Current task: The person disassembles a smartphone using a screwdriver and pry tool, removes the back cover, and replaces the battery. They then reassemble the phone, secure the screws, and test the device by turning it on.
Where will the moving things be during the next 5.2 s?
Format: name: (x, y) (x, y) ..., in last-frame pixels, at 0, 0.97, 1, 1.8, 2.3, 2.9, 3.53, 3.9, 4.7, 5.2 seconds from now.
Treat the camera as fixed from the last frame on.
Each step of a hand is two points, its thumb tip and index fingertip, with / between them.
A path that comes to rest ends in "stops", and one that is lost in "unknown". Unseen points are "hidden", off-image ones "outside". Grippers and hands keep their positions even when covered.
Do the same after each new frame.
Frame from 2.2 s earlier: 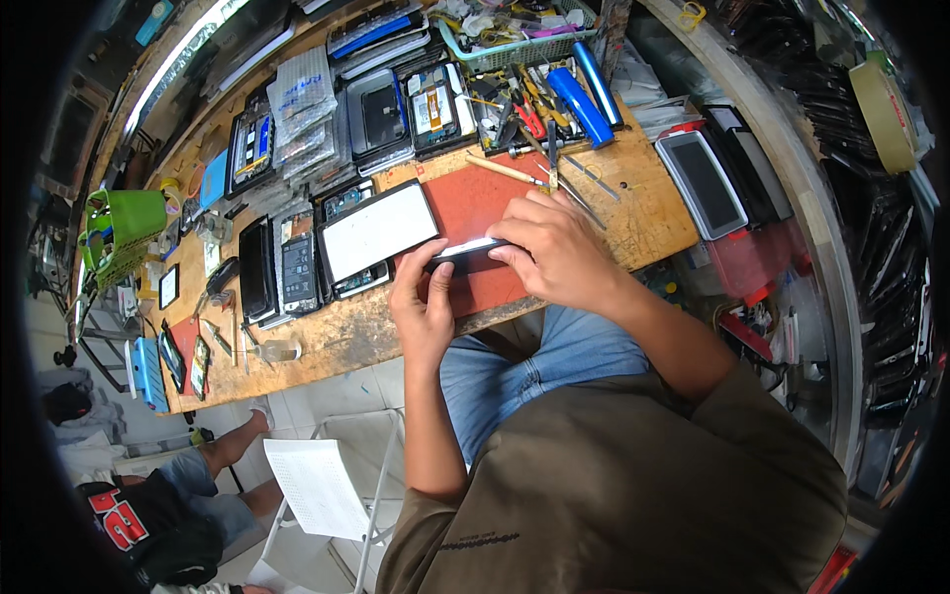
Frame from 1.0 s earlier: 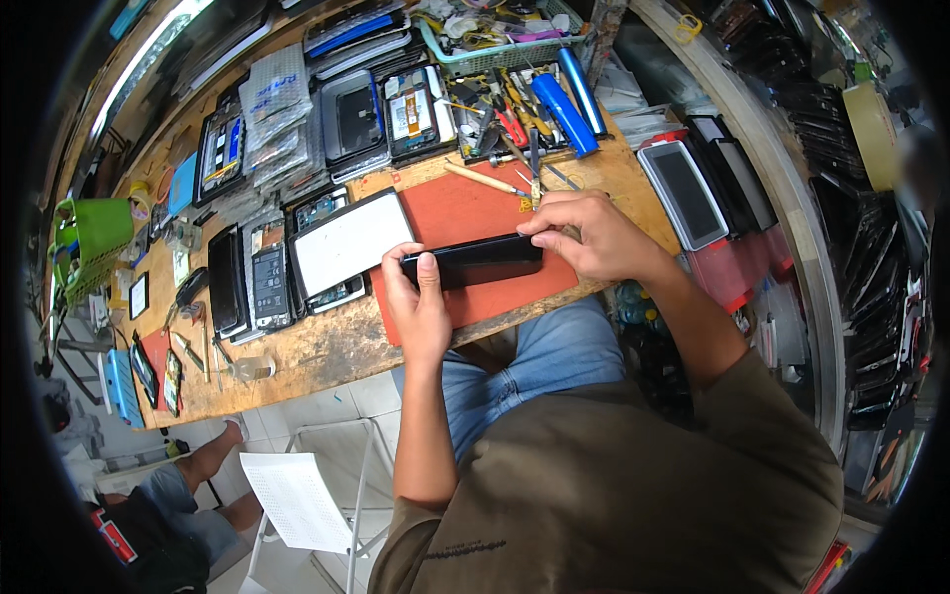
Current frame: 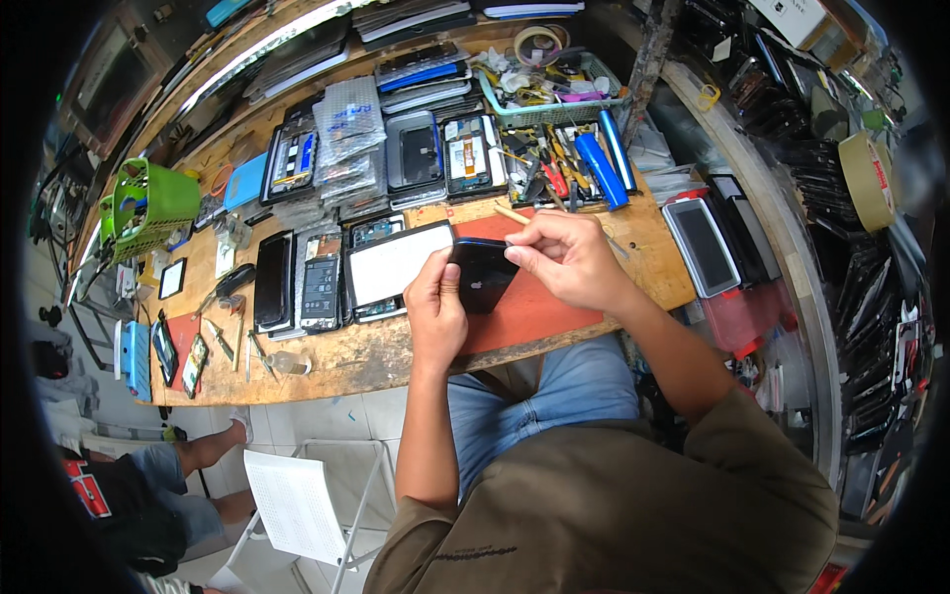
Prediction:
blue smartphone: (481, 272) (514, 302) (511, 303) (479, 290) (517, 270) (506, 299) (488, 289) (465, 276) (456, 260) (476, 236)
left hand: (453, 259)/(462, 252) (485, 304)/(490, 299) (486, 303)/(490, 298) (449, 279)/(451, 265) (504, 278)/(498, 263) (450, 283)/(458, 293) (408, 288)/(440, 258) (432, 263)/(441, 249) (460, 301)/(444, 306) (478, 268)/(477, 272)
right hand: (506, 251)/(515, 250) (538, 297)/(543, 291) (529, 298)/(536, 292) (511, 275)/(503, 263) (536, 262)/(538, 250) (554, 286)/(555, 282) (447, 285)/(453, 278) (478, 247)/(473, 239) (488, 291)/(485, 278) (502, 296)/(499, 259)

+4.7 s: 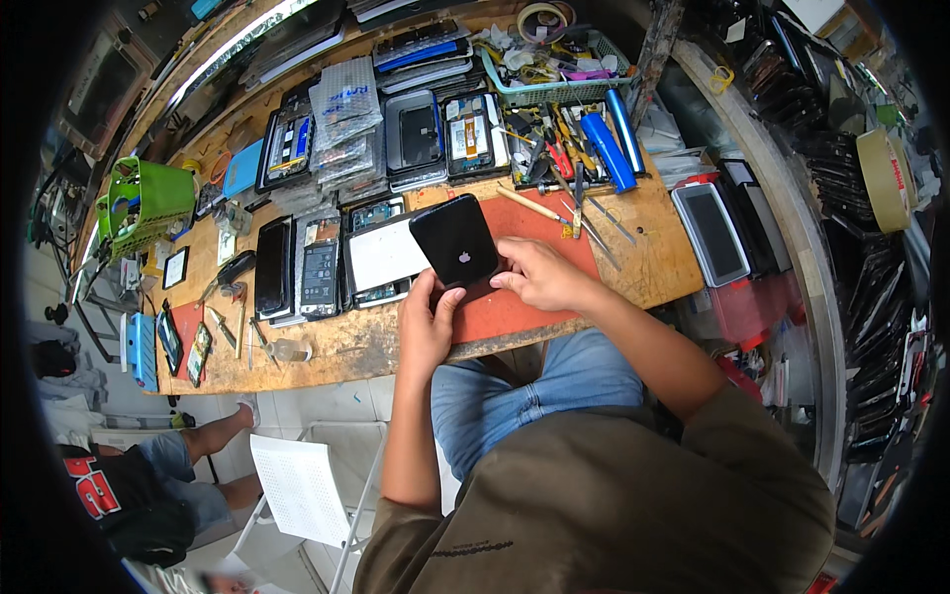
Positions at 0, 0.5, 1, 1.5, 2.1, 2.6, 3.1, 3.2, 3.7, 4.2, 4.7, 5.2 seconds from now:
blue smartphone: (457, 244) (476, 219) (514, 272) (479, 331) (484, 313) (507, 265) (544, 259) (547, 258) (532, 258) (470, 293) (492, 330) (490, 312)
left hand: (461, 286)/(445, 291) (478, 254)/(478, 257) (525, 287)/(495, 240) (532, 352)/(474, 356) (498, 322)/(474, 309) (509, 253)/(491, 243) (547, 257)/(531, 243) (548, 256)/(534, 241) (543, 255)/(534, 232) (464, 289)/(463, 278) (503, 358)/(509, 356) (481, 313)/(477, 304)
right hand: (490, 275)/(488, 262) (503, 282)/(500, 244) (532, 269)/(526, 252) (405, 228)/(410, 227) (472, 217)/(481, 219) (545, 230)/(553, 227) (560, 243)/(566, 235) (561, 244)/(566, 237) (553, 255)/(561, 245) (432, 216)/(429, 217) (402, 236)/(401, 226) (451, 233)/(458, 233)

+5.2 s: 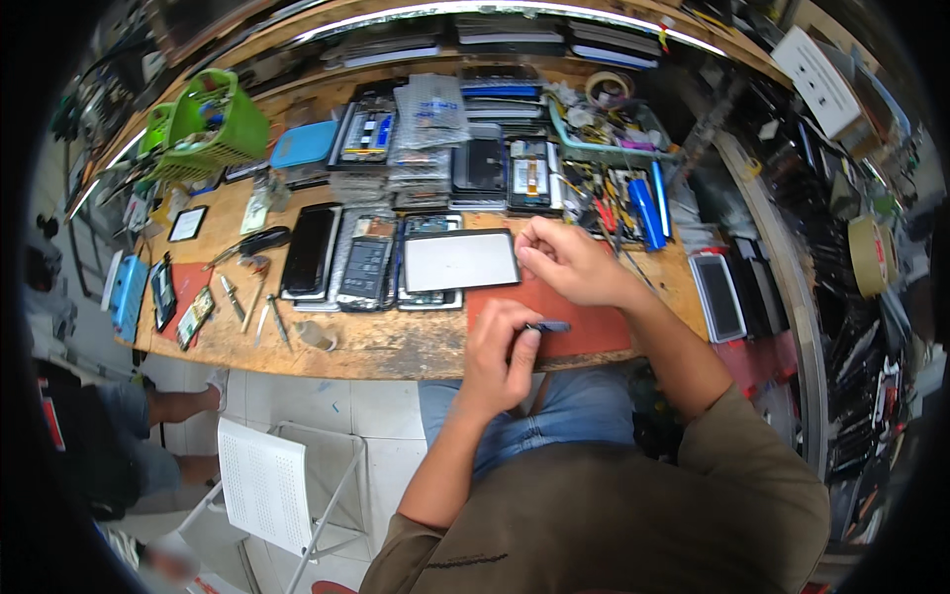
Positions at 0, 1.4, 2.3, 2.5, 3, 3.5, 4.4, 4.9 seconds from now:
blue smartphone: (543, 330) (532, 307) (532, 291) stops
gray precision screwdriver: hidden (601, 239) (584, 195) (564, 212) (555, 215) (545, 221) (551, 231) (554, 230)
left hand: (535, 330)/(533, 321) (527, 300)/(522, 291) (538, 272)/(530, 268) (538, 273)/(531, 268) (539, 274)/(533, 269) (540, 271)/(531, 266) (525, 269)/(515, 262) (512, 268)/(510, 265)
right hand: (516, 255)/(518, 257) (605, 239)/(604, 237) (587, 182)/(591, 168) (555, 205)/(562, 188) (553, 209)/(547, 188) (541, 206)/(525, 181) (537, 223)/(503, 190) (536, 213)/(503, 186)

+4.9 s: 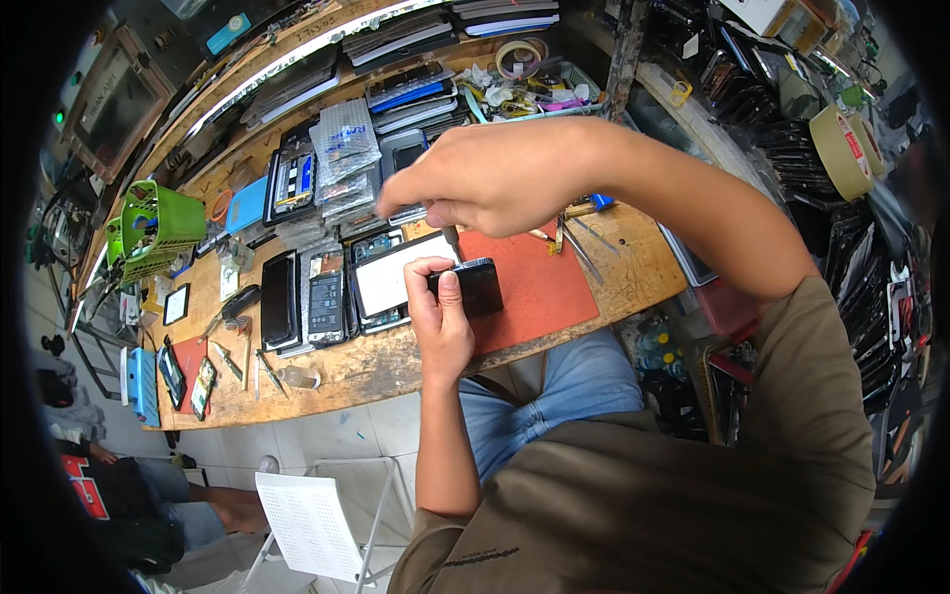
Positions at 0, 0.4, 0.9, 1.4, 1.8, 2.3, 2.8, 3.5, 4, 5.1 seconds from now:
blue smartphone: (471, 287) (468, 290) (468, 290) (469, 293) (469, 293) (469, 292) (465, 292) (479, 268) (518, 284) (514, 287)
gray precision screwdriver: (448, 230) (438, 237) (436, 240) (436, 248) (438, 256) hidden hidden hidden hidden hidden
left hand: (447, 270)/(447, 267) (449, 274)/(447, 270) (449, 274)/(446, 271) (448, 276)/(443, 272) (443, 275)/(438, 271) (444, 274)/(435, 270) (441, 275)/(430, 260) (453, 299)/(439, 284) (538, 331)/(530, 309) (513, 330)/(518, 302)
right hand: (421, 220)/(387, 204) (425, 224)/(384, 213) (430, 227)/(404, 217) (408, 226)/(399, 211) (402, 234)/(406, 223) (409, 242)/(403, 233) (468, 160)/(442, 140) (507, 272)/(489, 274) (541, 246)/(487, 264) (539, 250)/(489, 268)

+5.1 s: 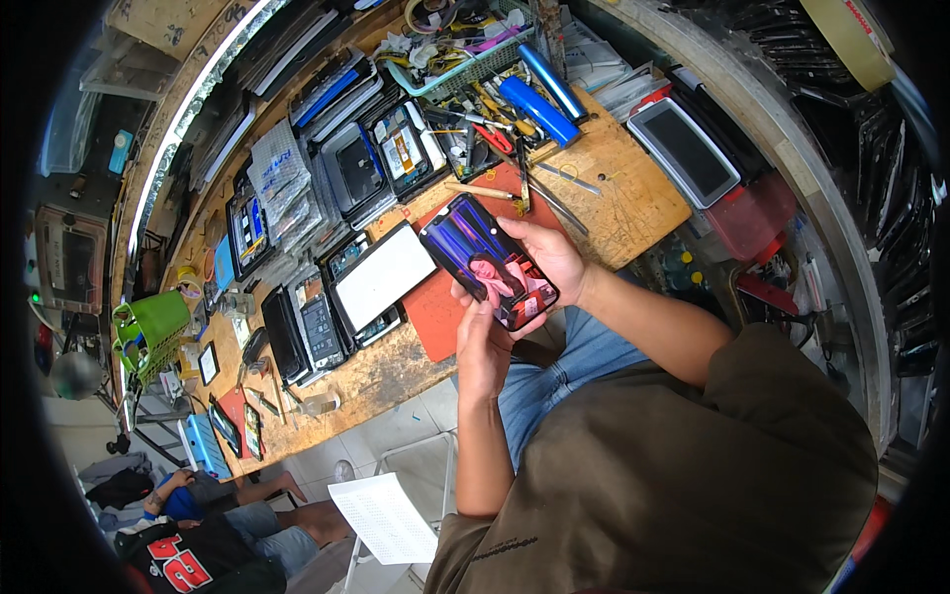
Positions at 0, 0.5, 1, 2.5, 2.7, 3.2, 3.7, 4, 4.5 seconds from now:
blue smartphone: (488, 263) (489, 264) (489, 264) (457, 284) (465, 273) (314, 450) (266, 554) (270, 564) (250, 578)
left hand: (499, 310)/(502, 273) (515, 334)/(505, 277) (520, 316)/(508, 279) (415, 288)/(448, 248) (418, 284)/(447, 244) (300, 486)/(284, 433) (262, 569)/(250, 549) (268, 578)/(252, 561) (243, 588)/(235, 580)
right hand: (503, 216)/(452, 253) (501, 220)/(451, 257) (500, 220)/(451, 255) (492, 339)/(456, 302) (479, 290)/(453, 247) (545, 242)/(537, 232) (539, 258)/(533, 246) (538, 257)/(531, 247) (530, 269)/(523, 259)

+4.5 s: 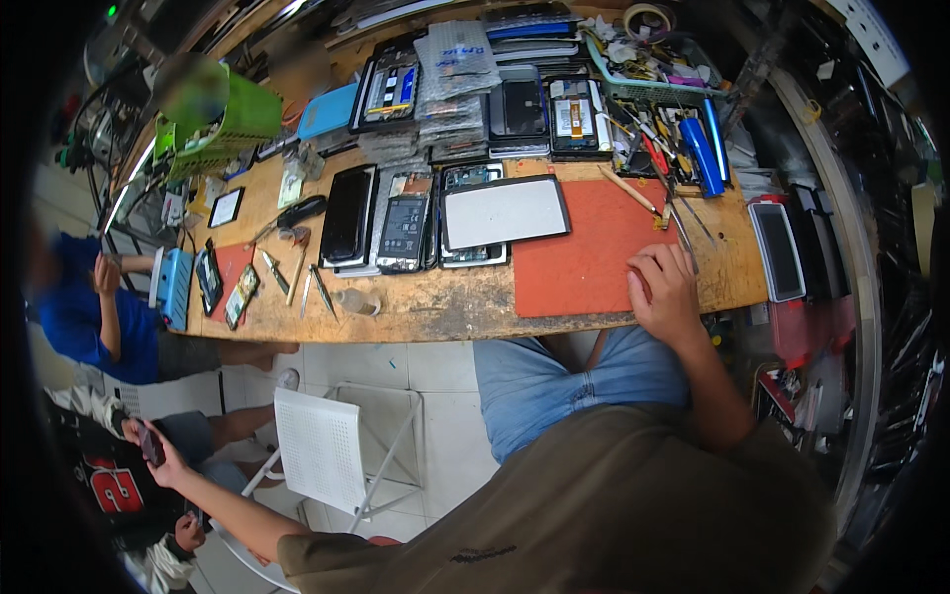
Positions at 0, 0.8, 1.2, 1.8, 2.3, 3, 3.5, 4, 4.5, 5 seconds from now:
white phone screen panel with black border: (505, 212) (532, 249) (699, 103) (580, 234) (580, 233) (593, 239) (649, 143) (788, 216) (780, 240) (780, 240)
left hand: (139, 451)/(135, 439) (506, 373)/(504, 368) (513, 353)/(507, 347) (685, 592)/(735, 554) (721, 562)/(759, 539) (517, 398)/(489, 371) (520, 388)/(479, 351) (501, 391)/(472, 345) (537, 395)/(524, 361) (478, 301)/(480, 297)
right hand: (634, 277)/(635, 265) (562, 284)/(548, 218) (696, 149)/(646, 136) (602, 283)/(624, 237) (604, 281)/(624, 239) (610, 302)/(637, 246) (648, 198)/(684, 172) (768, 263)/(790, 255) (654, 263)/(660, 245) (662, 263)/(669, 237)

